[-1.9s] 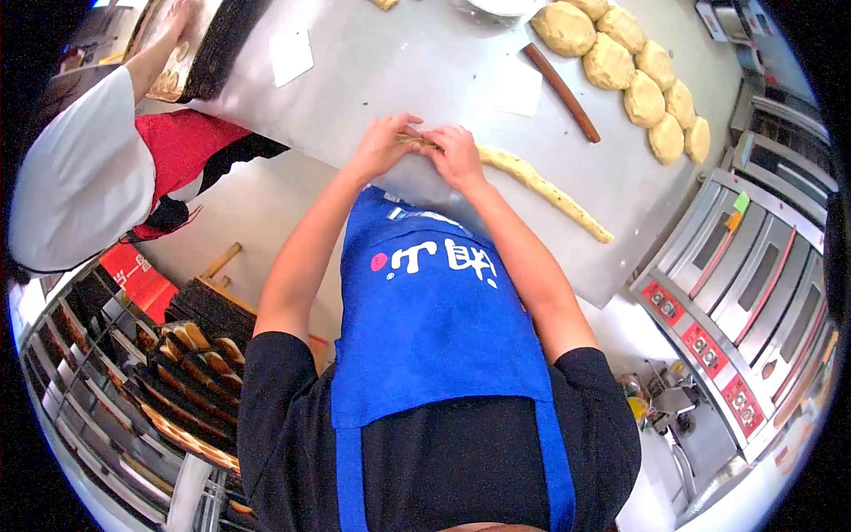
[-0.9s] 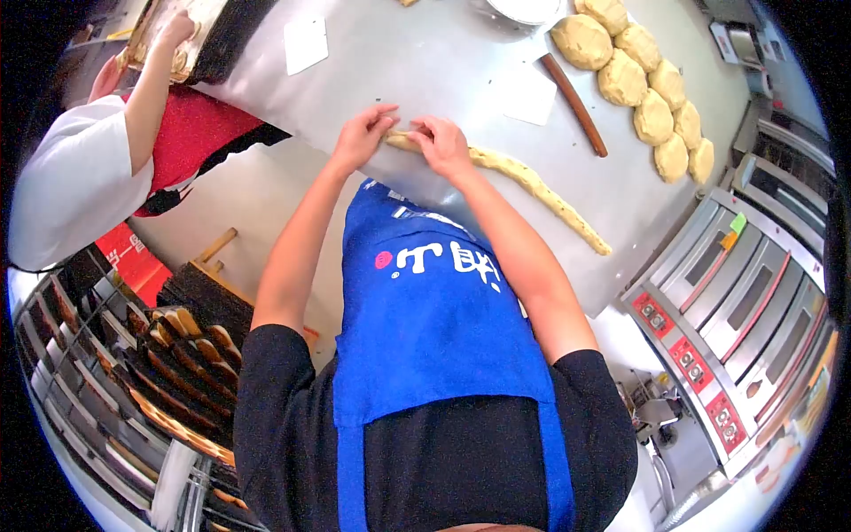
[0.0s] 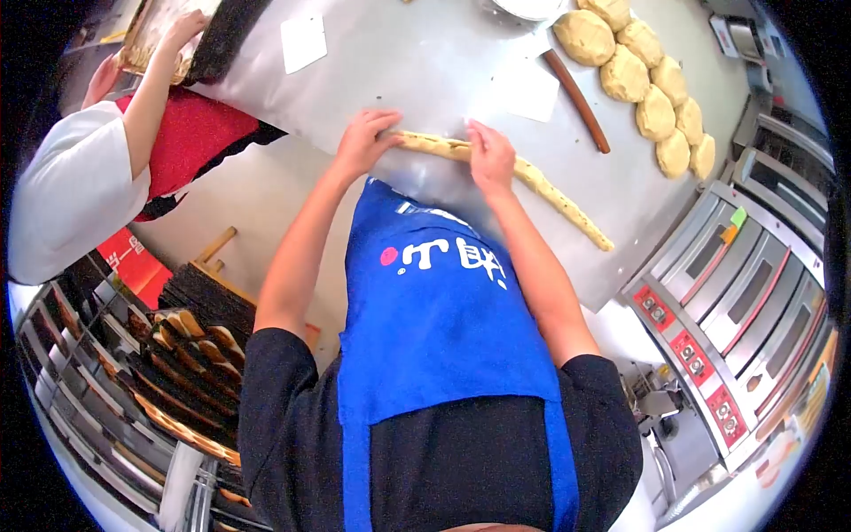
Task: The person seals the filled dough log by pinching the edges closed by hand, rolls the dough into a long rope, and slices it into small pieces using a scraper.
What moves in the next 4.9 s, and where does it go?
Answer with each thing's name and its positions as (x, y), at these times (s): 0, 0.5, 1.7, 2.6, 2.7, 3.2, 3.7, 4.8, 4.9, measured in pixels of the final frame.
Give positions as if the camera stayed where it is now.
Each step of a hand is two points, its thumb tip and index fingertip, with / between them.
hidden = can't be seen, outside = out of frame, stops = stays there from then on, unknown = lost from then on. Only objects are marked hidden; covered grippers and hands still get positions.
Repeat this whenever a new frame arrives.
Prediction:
long yellow dough log: (503, 161) (521, 171) (510, 166) (514, 168) (514, 168) (514, 168) (519, 170) (509, 152) (508, 148)
left hand: (397, 131)/(397, 123) (438, 149)/(445, 135) (472, 139)/(473, 119) (449, 48)/(441, 39) (481, 41)/(476, 41) (598, 155)/(615, 166) (463, 161)/(458, 132) (452, 151)/(445, 117) (454, 151)/(452, 109)
right hand: (467, 133)/(466, 124) (510, 146)/(511, 137) (487, 123)/(506, 103) (555, 50)/(550, 25) (553, 95)/(532, 61) (630, 156)/(613, 132) (470, 174)/(487, 145) (477, 148)/(495, 127) (488, 153)/(510, 130)

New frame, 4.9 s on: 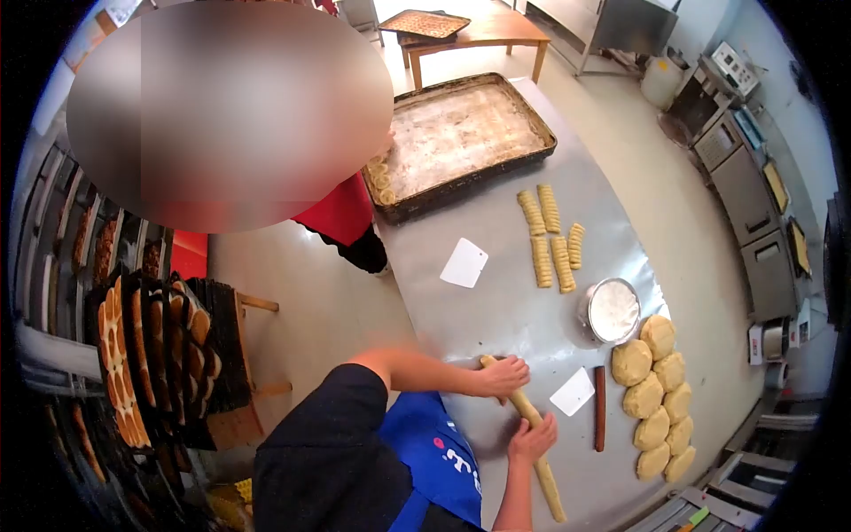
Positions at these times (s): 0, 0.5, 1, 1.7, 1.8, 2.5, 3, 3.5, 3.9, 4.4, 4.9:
long yellow dough log: (535, 422) (534, 435) (537, 448) (550, 433) (550, 427) (535, 443) (555, 457) (548, 452) (544, 461) (536, 440) (533, 433)
left hand: (501, 406)/(518, 379) (531, 447)/(550, 431) (526, 475)/(553, 462) (547, 450)/(558, 432) (553, 449)/(560, 432) (541, 501)/(573, 484) (568, 486)/(587, 470) (542, 478)/(555, 465) (530, 476)/(548, 463) (527, 470)/(544, 451) (527, 469)/(545, 453)
right hand: (522, 419)/(545, 411) (557, 496)/(576, 498) (531, 485)/(556, 479) (554, 461)/(578, 457) (557, 454)/(575, 453) (559, 499)/(579, 493) (587, 485)/(604, 485) (551, 490)/(566, 489) (542, 504)/(560, 505) (561, 487)/(574, 490) (567, 479)/(585, 482)

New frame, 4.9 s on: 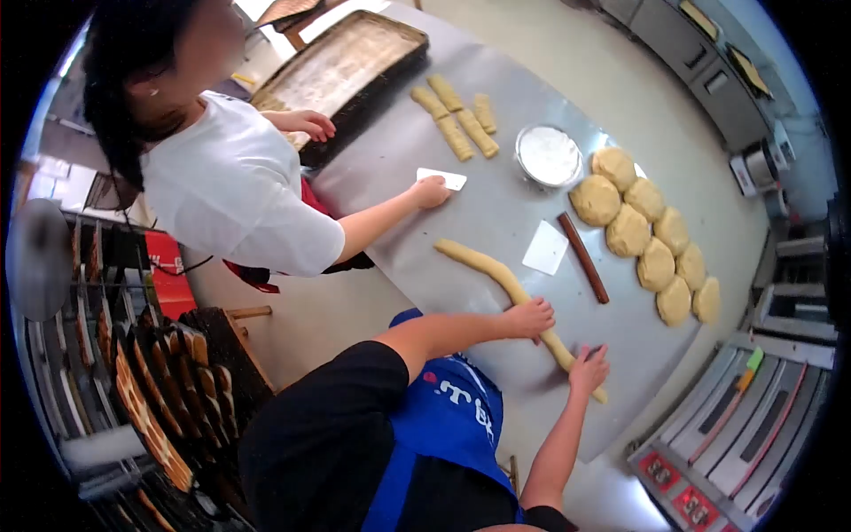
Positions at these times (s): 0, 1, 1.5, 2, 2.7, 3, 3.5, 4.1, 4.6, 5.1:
long yellow dough log: (529, 311) (539, 319) (534, 314) (532, 308) (521, 292) (517, 297) (516, 297) (502, 283) (502, 281) (509, 288)
left hand: (535, 348)/(545, 324) (523, 324)/(530, 300) (509, 305)/(515, 282) (525, 281)/(535, 254) (504, 286)/(514, 252) (468, 277)/(467, 258) (451, 261)/(451, 238) (403, 217)/(406, 212) (407, 216)/(414, 218) (479, 231)/(482, 212)
right hand: (585, 346)/(608, 345) (546, 342)/(570, 328) (547, 338)/(569, 323) (527, 290)/(550, 277) (509, 293)/(536, 274) (487, 293)/(507, 273) (487, 295)/(506, 278) (444, 272)/(459, 236) (425, 245)/(439, 232) (461, 255)/(487, 233)

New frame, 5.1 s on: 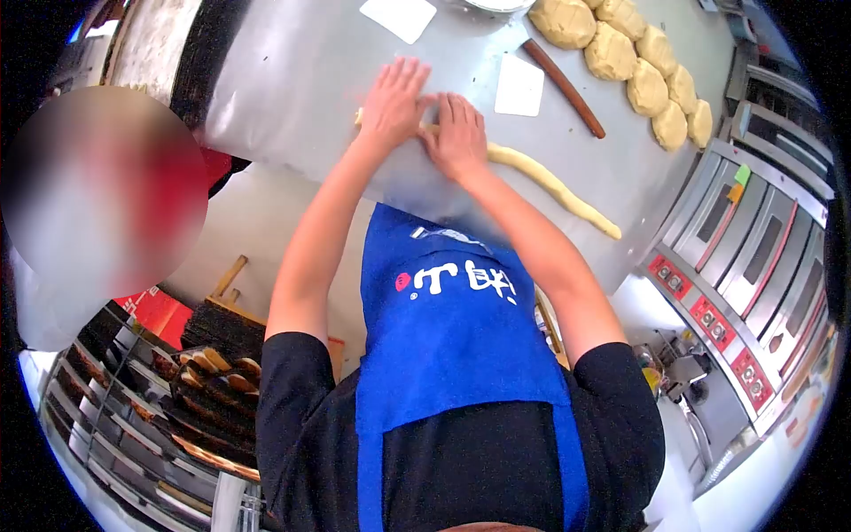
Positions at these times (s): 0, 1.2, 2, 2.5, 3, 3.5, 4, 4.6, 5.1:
long yellow dough log: (495, 153) (519, 164) (495, 159) (495, 158) (500, 157) (499, 158) (494, 156) stops
left hand: (432, 94)/(426, 69) (557, 172)/(565, 146) (537, 196)/(542, 163) (494, 177)/(487, 149) (478, 171)/(473, 142) (453, 161)/(443, 136) (424, 156)/(413, 129) (395, 152)/(377, 123) (373, 145)/(356, 116)
right hand: (419, 130)/(442, 92) (555, 184)/(575, 161) (550, 199)/(567, 176) (562, 178)/(577, 164) (560, 173)/(573, 161) stops

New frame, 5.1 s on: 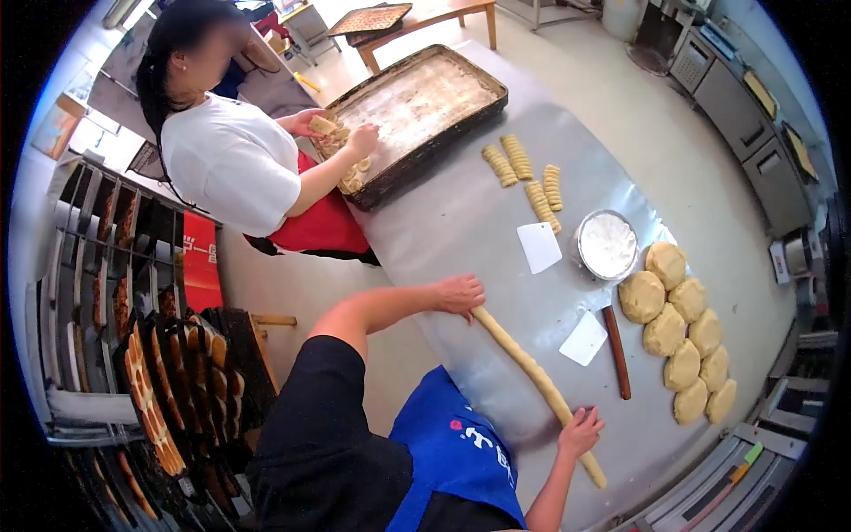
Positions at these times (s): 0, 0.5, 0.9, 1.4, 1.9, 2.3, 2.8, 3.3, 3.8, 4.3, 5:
long yellow dough log: (539, 376) (541, 377) (551, 361) (536, 370) (530, 364) (529, 360) (536, 379) (550, 389) (540, 398) (558, 396) (569, 402)
left hand: (468, 326)/(471, 299) (519, 372)/(542, 349) (546, 344)/(562, 312) (487, 337)/(491, 316) (471, 324)/(476, 299) (468, 321)/(479, 294) (500, 360)/(521, 336) (532, 363)/(542, 334) (543, 441)/(565, 423) (577, 428)/(596, 404) (601, 437)/(621, 414)
right hand: (581, 410)/(597, 408) (517, 377)/(544, 360) (550, 350)/(579, 337) (518, 360)/(539, 353) (493, 344)/(511, 336) (499, 347)/(518, 337) (503, 379)/(533, 362) (532, 393)/(561, 379) (553, 445)/(576, 436) (588, 429)/(613, 425) (614, 442)/(637, 437)

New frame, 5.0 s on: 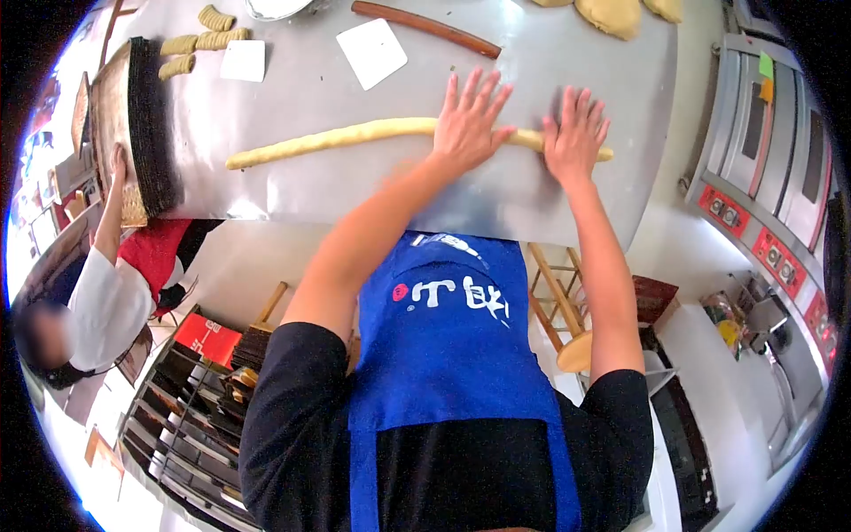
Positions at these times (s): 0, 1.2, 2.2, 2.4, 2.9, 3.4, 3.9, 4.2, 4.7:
long yellow dough log: (423, 126) (417, 145) (378, 143) (373, 154) (361, 129) (343, 110) (343, 128) (333, 121) (324, 116)
left hand: (514, 125)/(505, 80) (411, 162)/(407, 123) (366, 145)/(353, 112) (369, 169)/(354, 132) (361, 130)/(337, 92) (322, 97)/(291, 63) (312, 128)/(285, 93) (308, 113)/(278, 84) (274, 116)/(247, 84)
right hand: (545, 117)/(570, 88) (416, 157)/(425, 114) unknown

